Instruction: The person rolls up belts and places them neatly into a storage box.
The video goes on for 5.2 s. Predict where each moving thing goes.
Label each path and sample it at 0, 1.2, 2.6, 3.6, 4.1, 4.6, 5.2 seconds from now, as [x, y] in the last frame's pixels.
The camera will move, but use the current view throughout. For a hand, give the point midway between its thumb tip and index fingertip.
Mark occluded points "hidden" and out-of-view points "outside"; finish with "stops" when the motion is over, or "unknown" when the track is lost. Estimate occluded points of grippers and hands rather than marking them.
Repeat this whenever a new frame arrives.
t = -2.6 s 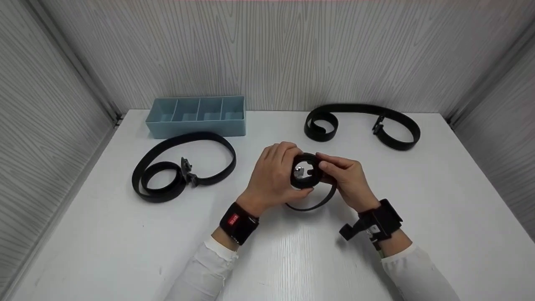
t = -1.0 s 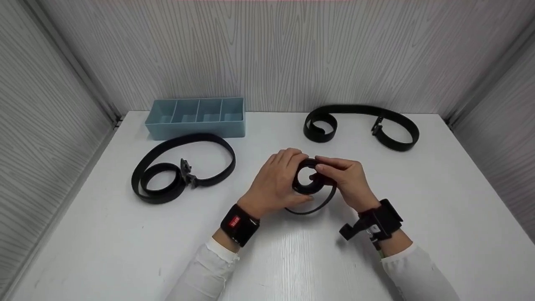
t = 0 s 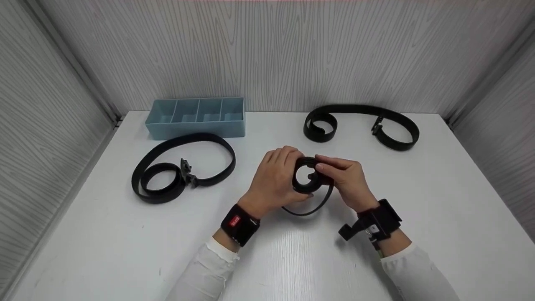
left hand: [303, 171] [291, 155] [298, 164] [294, 160] [297, 166] [292, 156] [298, 170]
right hand: [313, 157] [314, 155] [313, 162] [313, 160] [309, 165] [313, 159] [310, 171]

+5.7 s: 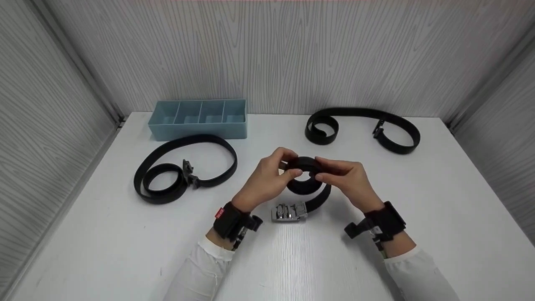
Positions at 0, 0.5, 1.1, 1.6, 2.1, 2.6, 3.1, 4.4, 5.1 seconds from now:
black belt with silver buckle: [303, 187] [307, 197] [304, 187] [308, 198] [307, 193] [309, 194] [308, 199] [305, 191] [307, 194]
left hand: [297, 160] [302, 174] [296, 162] [301, 176] [296, 168] [299, 171] [299, 176] [296, 168] [296, 173]
right hand: [314, 163] [312, 173] [312, 164] [312, 174] [312, 167] [313, 170] [308, 175] stops

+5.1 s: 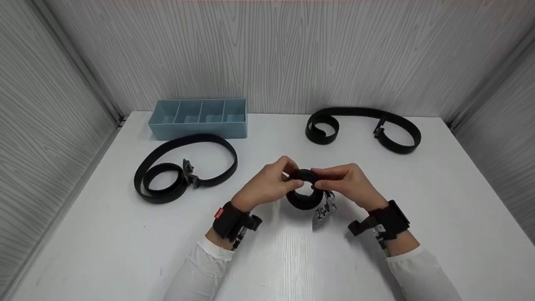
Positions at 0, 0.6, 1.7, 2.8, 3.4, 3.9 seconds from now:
black belt with silver buckle: [308, 194] [305, 184] [304, 185] [302, 189] [268, 142] [189, 98]
left hand: [296, 172] [294, 164] [298, 169] [300, 176] [261, 132] [182, 86]
right hand: [310, 173] [310, 167] [310, 169] [309, 173] [318, 153] [315, 159]

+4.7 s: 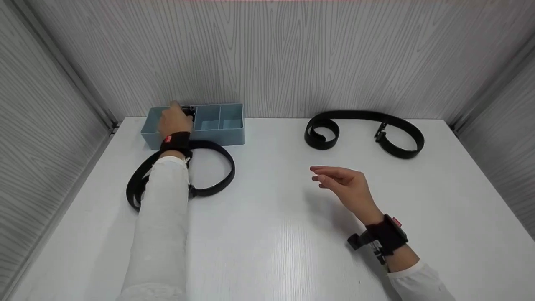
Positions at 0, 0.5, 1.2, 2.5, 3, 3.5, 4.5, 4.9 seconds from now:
black belt with dark metal buckle: [192, 174] [192, 174] [186, 176] [291, 196] [292, 199] [291, 203] [290, 209] [294, 206]
left hand: [182, 109] [180, 140] [198, 185] [285, 211] [281, 198] [289, 196] [298, 198] [303, 186]
right hand: [313, 170] [310, 171] [310, 174] [307, 195] [307, 212] [300, 226] [310, 200] [313, 186]

